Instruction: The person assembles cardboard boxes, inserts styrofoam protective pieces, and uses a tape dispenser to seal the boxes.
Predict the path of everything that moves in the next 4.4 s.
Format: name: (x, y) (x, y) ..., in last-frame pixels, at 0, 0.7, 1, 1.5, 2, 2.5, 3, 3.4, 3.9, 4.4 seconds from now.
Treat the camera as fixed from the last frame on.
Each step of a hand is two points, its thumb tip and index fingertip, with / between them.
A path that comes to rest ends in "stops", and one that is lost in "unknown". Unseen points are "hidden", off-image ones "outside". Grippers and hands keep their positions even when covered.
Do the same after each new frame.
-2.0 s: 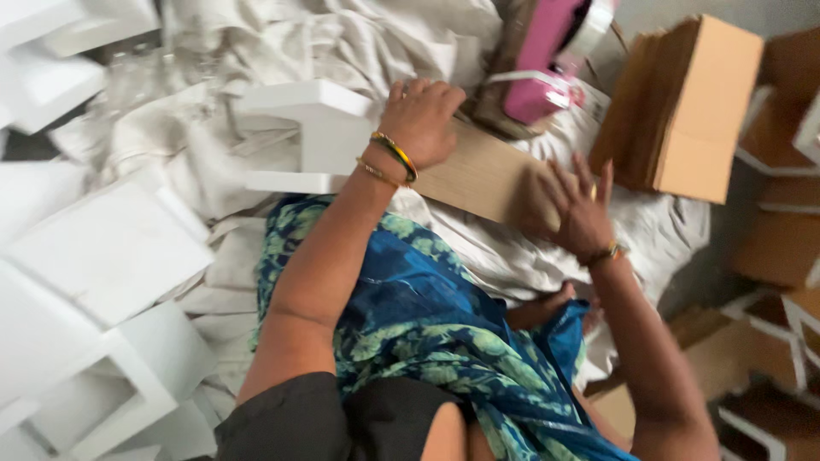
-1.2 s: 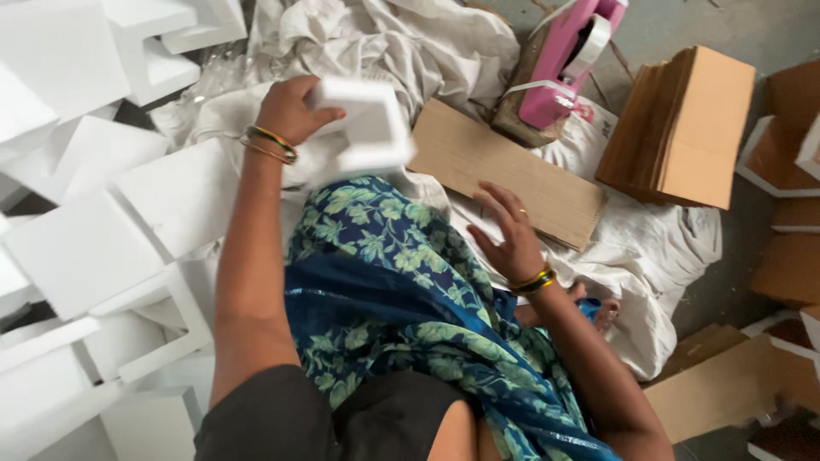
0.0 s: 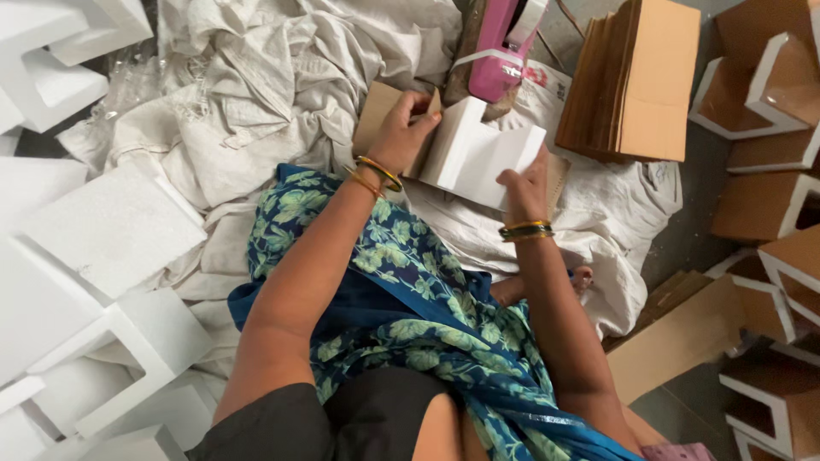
white U-shaped styrofoam piece: (484, 156) (491, 160) (492, 160) (476, 157) (460, 154) (485, 159) (491, 160) (494, 182) (507, 166) (585, 194)
long brown cardboard strip: (429, 143) (554, 183) (558, 182) (564, 185) (569, 187) (554, 183) (550, 185) (501, 233) (514, 227) (570, 319)
folded orange-brown cardboard sheet: (660, 79) (660, 79) (667, 81) (505, 154) (513, 169) (495, 157) (496, 159) (494, 179) (508, 163) (591, 179)
left hand: (438, 115)/(433, 104) (476, 150)/(474, 94) (477, 147)/(475, 89) (474, 146)/(472, 98) (476, 148)/(468, 100) (485, 157)/(468, 96) (476, 161)/(462, 102) (497, 143)/(509, 110) (506, 141)/(501, 106) (606, 124)/(607, 61)
right hand: (503, 178)/(525, 136) (609, 117)/(665, 106) (626, 127)/(719, 98) (527, 230)/(535, 151) (483, 218)/(474, 163) (446, 197)/(460, 155) (560, 148)/(563, 128) (525, 203)/(524, 188) (521, 165)/(529, 137) (612, 191)/(610, 215)

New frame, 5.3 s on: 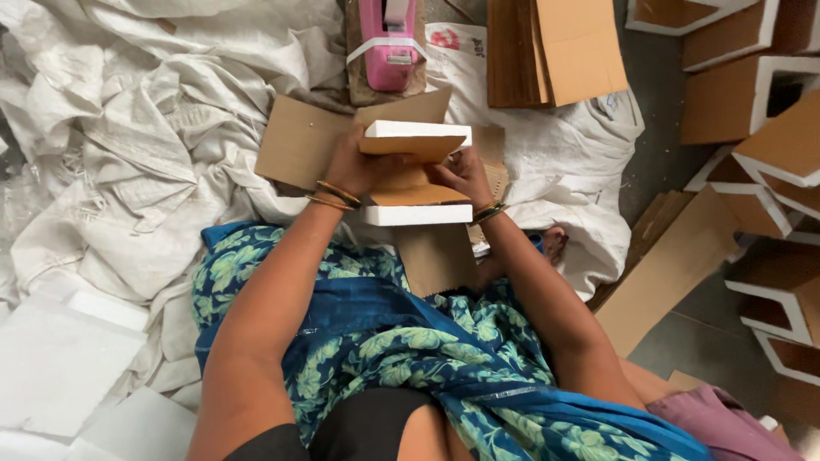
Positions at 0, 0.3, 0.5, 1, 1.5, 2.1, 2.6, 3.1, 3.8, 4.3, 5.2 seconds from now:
white U-shaped styrofoam piece: (416, 173) (418, 181) (425, 175) (426, 177) (425, 181) (423, 172) (423, 176) (423, 182) (422, 174) (403, 153) (388, 149)
long brown cardboard strip: (433, 246) (434, 253) (433, 250) (434, 251) (433, 255) (434, 245) (432, 249) (435, 253) (425, 246) (403, 227) (388, 219)
folded orange-brown cardboard sheet: (413, 174) (414, 181) (419, 177) (420, 176) (421, 184) (422, 175) (420, 180) (421, 185) (418, 176) (401, 157) (390, 152)
left hand: (408, 158)/(399, 129) (407, 163)/(385, 119) (408, 163)/(394, 136) (401, 167)/(392, 128) (378, 129)/(406, 132) (396, 136)/(405, 117) (406, 163)/(408, 124) (403, 162)/(397, 135) (402, 158)/(399, 120) (382, 110)/(379, 110) (399, 125)/(392, 101)
right hand: (430, 173)/(443, 136) (437, 169)/(453, 118) (438, 164)/(447, 135) (447, 160)/(458, 155) (450, 163)/(456, 156) (450, 169)/(446, 160) (441, 163)/(438, 160) (433, 160)/(443, 118) (441, 160)/(430, 133) (428, 154)/(417, 103) (444, 43)/(439, 31)

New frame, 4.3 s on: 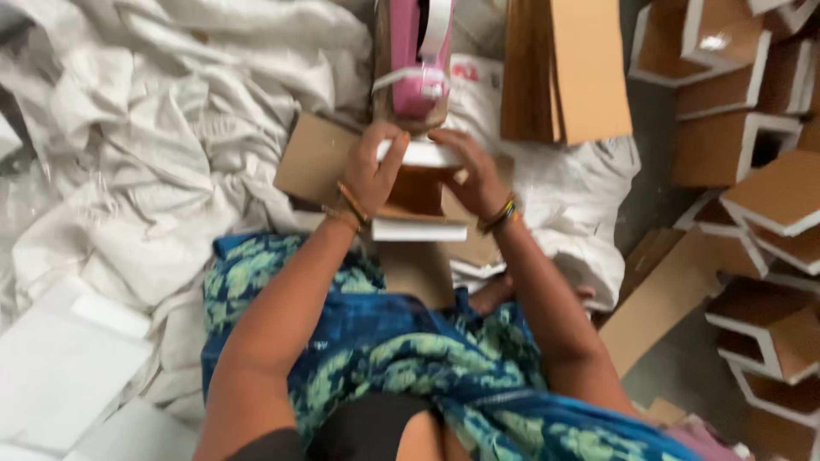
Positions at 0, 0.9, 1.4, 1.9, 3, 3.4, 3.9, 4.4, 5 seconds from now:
white U-shaped styrofoam piece: (419, 191) (403, 186) (402, 180) (415, 192) (415, 190) (432, 197) (419, 208) (436, 192) (433, 195)
long brown cardboard strip: (416, 262) (402, 253) (396, 250) (408, 262) (410, 259) (431, 266) (429, 273) (434, 251) (432, 264)
folded orange-brown cardboard sheet: (416, 195) (406, 190) (404, 185) (412, 202) (411, 196) (424, 201) (419, 208) (431, 190) (434, 200)
left hand: (402, 151)/(398, 150) (415, 164)/(409, 142) (411, 163)/(408, 132) (422, 160)/(410, 128) (414, 171)/(409, 139) (418, 181)/(420, 151) (419, 67)/(391, 97) (454, 83)/(435, 73) (422, 177)/(403, 144)
right hand: (442, 192)/(435, 145) (460, 91)/(455, 81) (451, 169)/(455, 168) (433, 177)/(433, 186) (441, 171)/(432, 135) (451, 176)/(444, 141) (430, 190)/(430, 159) (442, 174)/(440, 144) (442, 177)/(440, 151)

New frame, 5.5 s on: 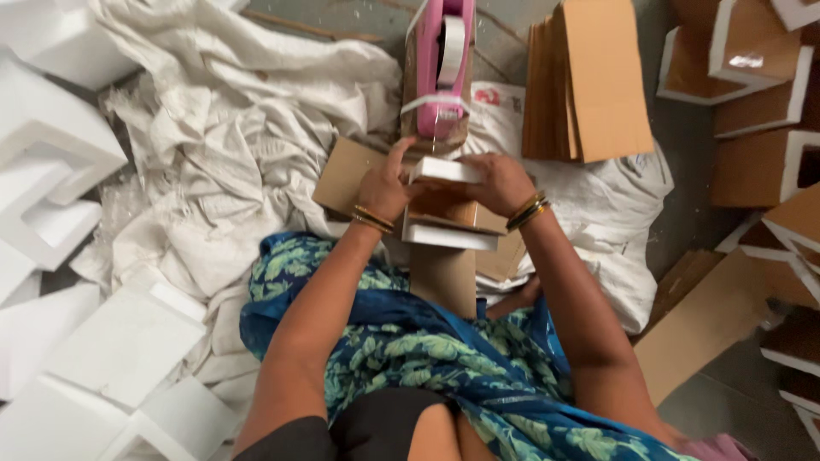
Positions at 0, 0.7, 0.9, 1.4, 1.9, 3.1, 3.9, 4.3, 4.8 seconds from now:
white U-shaped styrofoam piece: (447, 202) (444, 210) (448, 209) (464, 198) (445, 222) (484, 204) (474, 214) (460, 210) (427, 185)
long brown cardboard strip: (443, 271) (447, 274) (448, 273) (411, 254) (413, 241) (483, 111) (482, 115) (471, 159) (424, 138)
folded orange-brown cardboard sheet: (446, 206) (444, 210) (446, 210) (459, 200) (475, 229) (475, 210) (459, 218) (443, 214) (424, 191)
left hand: (433, 184)/(409, 135) (439, 164)/(428, 154) (428, 166)/(419, 158) (443, 181)/(432, 168) (445, 192)/(436, 153) (457, 194)/(457, 160) (447, 171)/(446, 128) (428, 173)/(437, 144) (418, 159)/(412, 136)
right hand: (456, 187)/(457, 162) (464, 198)/(456, 173) (465, 197)/(460, 171) (493, 213)/(503, 168) (481, 192)/(467, 175) (506, 156)/(500, 136) (489, 161)/(488, 141) (481, 164)/(472, 151) (447, 175)/(450, 144)

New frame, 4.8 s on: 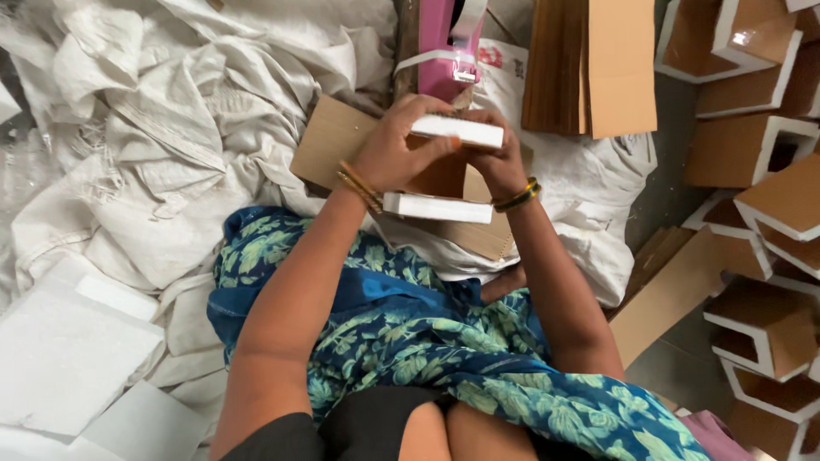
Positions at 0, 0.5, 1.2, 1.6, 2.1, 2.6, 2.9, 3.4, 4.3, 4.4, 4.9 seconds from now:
white U-shaped styrofoam piece: (446, 169) (438, 174) (442, 184) (445, 172) (444, 186) (461, 178) (453, 172) (444, 187) (427, 158) (421, 159) (421, 155)
long brown cardboard strip: (448, 115) (433, 115) (431, 233) (437, 223) (430, 232) (447, 222) (440, 218) (433, 234) (421, 211) (416, 214) (416, 207)
folded orange-brown cardboard sheet: (442, 175) (423, 183) (436, 173) (421, 180) (436, 187) (457, 172) (447, 170) (436, 191) (422, 161) stops
left hand: (453, 144)/(446, 116) (452, 141)/(444, 117) (446, 146)/(446, 129) (448, 140)/(447, 121) (457, 153)/(455, 130) (472, 142)/(467, 121) (465, 142)/(458, 122) (450, 159)/(456, 131) (441, 133)/(437, 105) stops
right hand: (459, 157)/(466, 122) (484, 175)/(446, 164) (423, 191)/(401, 189) (432, 182)/(418, 175) outside outside outside outside (459, 131)/(454, 104) (499, 88)/(485, 79) (491, 132)/(492, 133)

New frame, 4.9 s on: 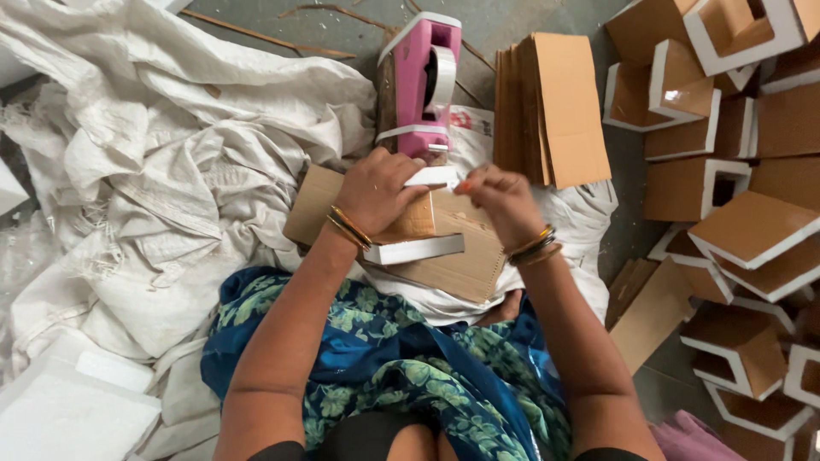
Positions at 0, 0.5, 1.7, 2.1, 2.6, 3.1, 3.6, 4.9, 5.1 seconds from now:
white U-shaped styrofoam piece: (413, 215) (420, 217) (417, 224) (447, 221) (445, 235) (445, 233) (448, 230) (453, 240) (456, 209)
long brown cardboard strip: (413, 262) (418, 267) (411, 274) (440, 270) (442, 278) (441, 277) (442, 276) (405, 243) (426, 245)
folded orange-brown cardboard sheet: (410, 219) (418, 222) (413, 226) (439, 223) (441, 232) (442, 232) (450, 230) (448, 241) (457, 201)
left hand: (426, 195)/(422, 169) (440, 193)/(416, 175) (418, 205)/(418, 180) (414, 205)/(436, 183) (415, 170)/(411, 147) (437, 176)/(427, 177) (434, 227)/(411, 167) (384, 188)/(377, 189) (404, 188)/(393, 211)
right hand: (473, 191)/(475, 192) (440, 207)/(436, 210) (433, 206)/(421, 183) (468, 216)/(467, 200) (453, 214)/(454, 187) (450, 213)/(454, 186) (450, 212)/(453, 186) (467, 227)/(469, 204) (492, 217)/(508, 198)

